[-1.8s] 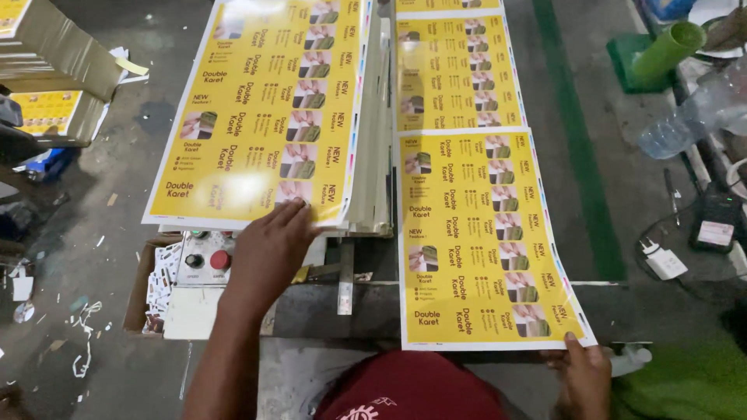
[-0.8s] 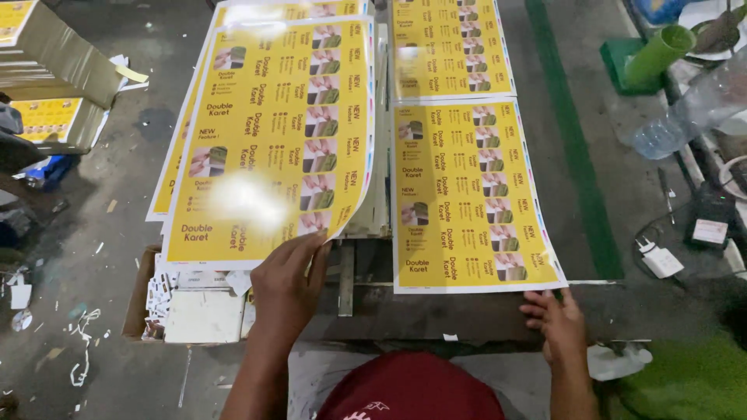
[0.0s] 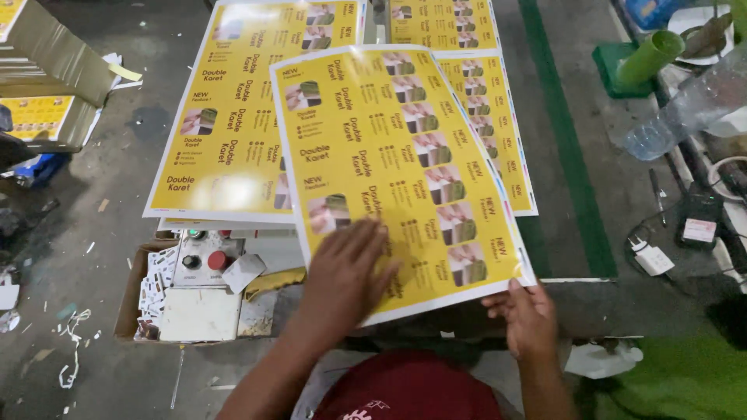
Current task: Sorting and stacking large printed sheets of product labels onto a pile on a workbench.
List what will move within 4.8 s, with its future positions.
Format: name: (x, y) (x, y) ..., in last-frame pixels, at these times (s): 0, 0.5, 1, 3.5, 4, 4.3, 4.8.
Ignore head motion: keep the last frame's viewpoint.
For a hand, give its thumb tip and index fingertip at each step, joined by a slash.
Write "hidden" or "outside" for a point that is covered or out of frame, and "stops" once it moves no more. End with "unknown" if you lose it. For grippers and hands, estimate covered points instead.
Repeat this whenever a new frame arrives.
yellow printed label sheet: (391, 175) (473, 213) (479, 230) hidden outside stops
yellow printed label sheet: (239, 111) (262, 114) (262, 105) hidden hidden (489, 150) (467, 55)
yellow printed label sheet: hidden hidden hidden (99, 154) (102, 119) (252, 91) (291, 87)
left hand: (395, 263)/(381, 232) (325, 236)/(296, 202) (285, 199)/(285, 187) (360, 188)/(349, 171) (319, 194)/(311, 189) (344, 213)/(339, 195) (283, 182)/(288, 175)
right hand: (514, 284)/(507, 273) (574, 320)/(570, 313) (573, 332)/(569, 326) unknown

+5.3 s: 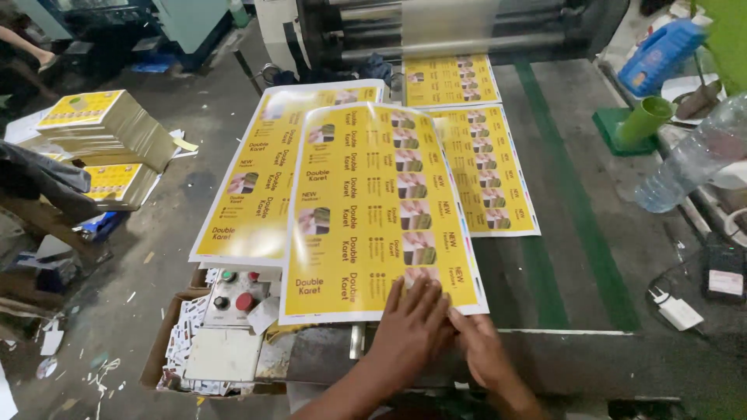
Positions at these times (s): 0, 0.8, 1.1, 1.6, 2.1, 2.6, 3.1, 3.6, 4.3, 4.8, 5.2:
yellow printed label sheet: (376, 210) (475, 255) (454, 243) (450, 209) (449, 161) (449, 161) (449, 161) hidden hidden hidden hidden
yellow printed label sheet: (257, 169) (257, 169) (257, 169) (257, 169) (285, 162) (302, 167) (428, 190) (469, 234) (433, 116) stops
yellow printed label sheet: hidden hidden hidden hidden hidden hidden (292, 163) (295, 163) (293, 170) (374, 213) (458, 237)
yellow printed label sheet: hidden hidden hidden hidden hidden hidden hidden hidden hidden (254, 170) (295, 166)
left hand: (450, 333)/(442, 296) (208, 306)/(200, 316) (216, 304)/(206, 308) (217, 302)/(203, 304) (294, 272)/(266, 246) (307, 267)/(309, 254) (451, 327)/(446, 295) (334, 283)/(312, 253) (322, 255)/(323, 249) (452, 331)/(451, 304) (353, 279)/(327, 242)
right hand: (460, 319)/(451, 307) (581, 386)/(578, 379) (560, 369)/(558, 361) (545, 305)/(545, 300) (523, 276)/(529, 267) (472, 324)/(465, 308) (487, 312)/(481, 302) (537, 334)/(531, 330) (508, 295)/(509, 283) (481, 311)/(475, 294) (566, 357)/(561, 345)

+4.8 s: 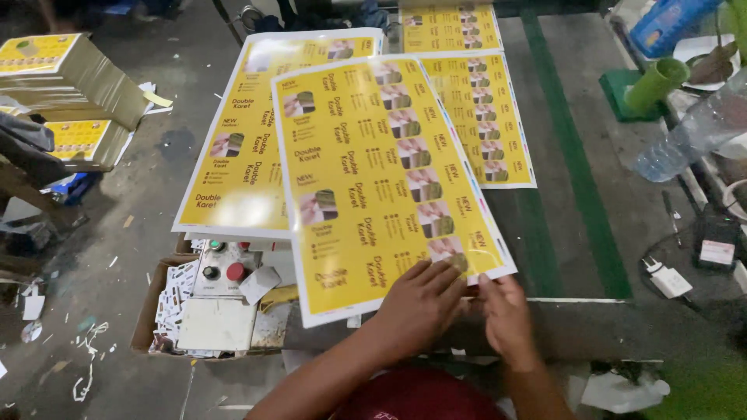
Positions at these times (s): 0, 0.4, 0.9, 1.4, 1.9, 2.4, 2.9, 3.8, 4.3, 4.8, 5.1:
yellow printed label sheet: (385, 181) (473, 207) (478, 210) (468, 91) (468, 91) (468, 91) (468, 91) (468, 91) hidden hidden hidden
yellow printed label sheet: (247, 134) (292, 130) (294, 136) (287, 134) (358, 177) (437, 221) (495, 239) (458, 84) stops
yellow printed label sheet: hidden hidden hidden hidden (231, 146) (278, 142) (292, 137) (333, 169) (423, 193) (502, 226) (485, 226)
yellow printed label sheet: hidden hidden hidden hidden hidden hidden hidden (224, 170) (224, 170) (292, 145) (302, 144)
left hand: (459, 302)/(459, 275) (356, 250)/(328, 212) (331, 258)/(323, 236) (299, 225)/(300, 219) (446, 291)/(443, 263) (358, 264)/(346, 238) (314, 253)/(313, 239) (389, 279)/(387, 268) (420, 290)/(411, 259) (329, 269)/(318, 227) (311, 251)/(317, 232)
right hand: (485, 281)/(478, 264) (565, 324)/(561, 313) (555, 318)/(552, 311) (538, 270)/(545, 261) (463, 295)/(451, 278) (555, 319)/(549, 307) (582, 347)/(579, 339) (499, 298)/(495, 281) (529, 300)/(524, 286) (595, 344)/(592, 341) (575, 340)/(572, 338)

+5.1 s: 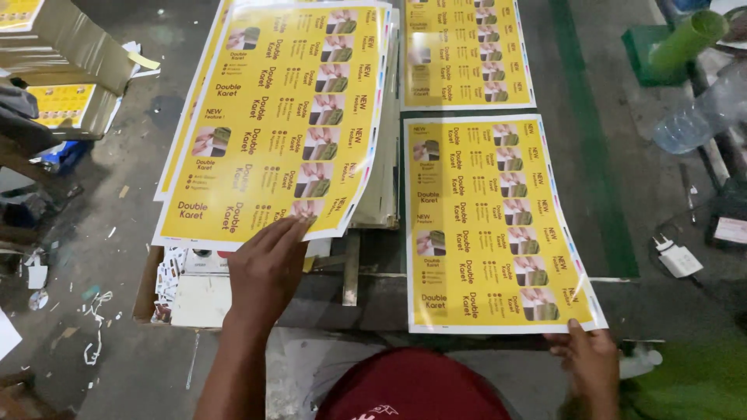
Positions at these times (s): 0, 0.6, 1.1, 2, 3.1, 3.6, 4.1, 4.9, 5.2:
yellow printed label sheet: (493, 222) (489, 192) (489, 192) (489, 192) (489, 192) (489, 192) hidden hidden hidden
yellow printed label sheet: (284, 123) (251, 153) (381, 241) (489, 254) (437, 98) stops
yellow printed label sheet: hidden hidden (218, 116) (263, 115) (326, 225) (444, 247) (499, 258) (485, 198) (485, 198)
yellow printed label sheet: hidden hidden hidden hidden (181, 131) (247, 98) (259, 114) (265, 104) (305, 186)
left hand: (300, 239)/(306, 219) (304, 268)/(309, 243) (469, 373)/(467, 318) (296, 210)/(293, 202) (433, 335)/(431, 307) (314, 213)/(276, 173) (300, 218)/(287, 200) (289, 215)/(285, 195) (358, 270)/(359, 252)
right hand: (574, 324)/(570, 321) (554, 281)/(561, 269) (487, 315)/(482, 292) (569, 338)/(563, 333) (459, 303)/(443, 291) unknown

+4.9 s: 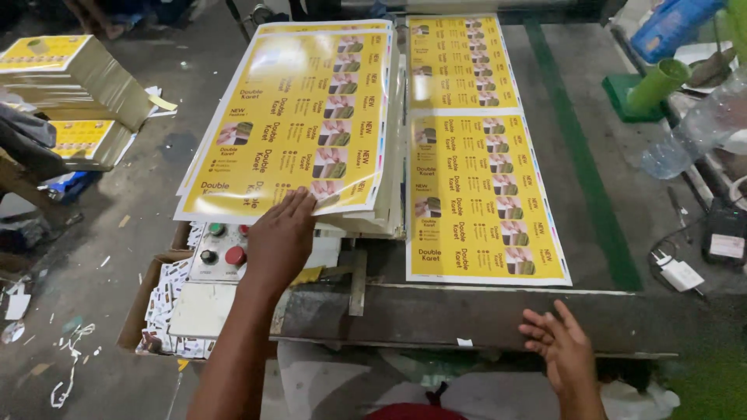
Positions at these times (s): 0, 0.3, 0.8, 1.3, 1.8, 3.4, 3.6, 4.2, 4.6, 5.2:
yellow printed label sheet: (301, 117) (336, 171) (451, 220) (473, 231) (488, 239) (453, 66) (453, 66) (453, 66) (453, 66) hidden
yellow printed label sheet: hidden (219, 148) (219, 148) (294, 109) (295, 121) (325, 152) (389, 152) (485, 228) (477, 190) (455, 90)
yellow printed label sheet: hidden hidden hidden hidden hidden (220, 133) (220, 133) (292, 114) (295, 125) (387, 157)
left hand: (311, 216)/(309, 198) (375, 260)/(377, 242) (410, 320)/(403, 280) (335, 234)/(313, 201) (311, 218)/(308, 212) (377, 242)/(377, 238) (445, 300)/(445, 271) (326, 223)/(299, 190) (309, 218)/(308, 206) (439, 299)/(444, 269)
right hand: (550, 316)/(559, 305) (488, 322)/(484, 301) (525, 316)/(524, 296) unknown

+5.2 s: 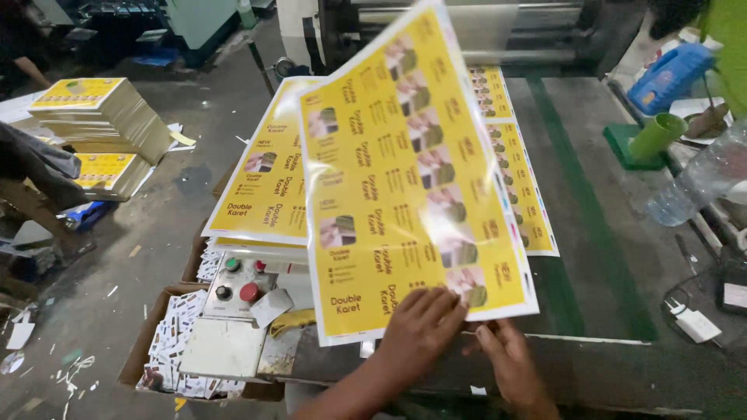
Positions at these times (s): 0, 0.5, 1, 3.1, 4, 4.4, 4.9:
yellow printed label sheet: (414, 187) (500, 267) (501, 279) (472, 136) hidden hidden hidden
yellow printed label sheet: (266, 163) (320, 155) (325, 151) (502, 307) (509, 210) stops
yellow printed label sheet: hidden hidden hidden (319, 170) (361, 189) (454, 237) (522, 304)
left hand: (456, 327)/(461, 296) (362, 263)/(355, 235) (334, 242)/(326, 228) (318, 267)/(320, 254) (401, 297)/(405, 269) (459, 360)/(455, 313) (353, 251)/(342, 226)
right hand: (482, 333)/(474, 309) (573, 378)/(574, 358) (580, 394)/(575, 387) outside/(580, 393) (492, 339)/(486, 318) (532, 346)/(528, 324) (582, 388)/(590, 361)

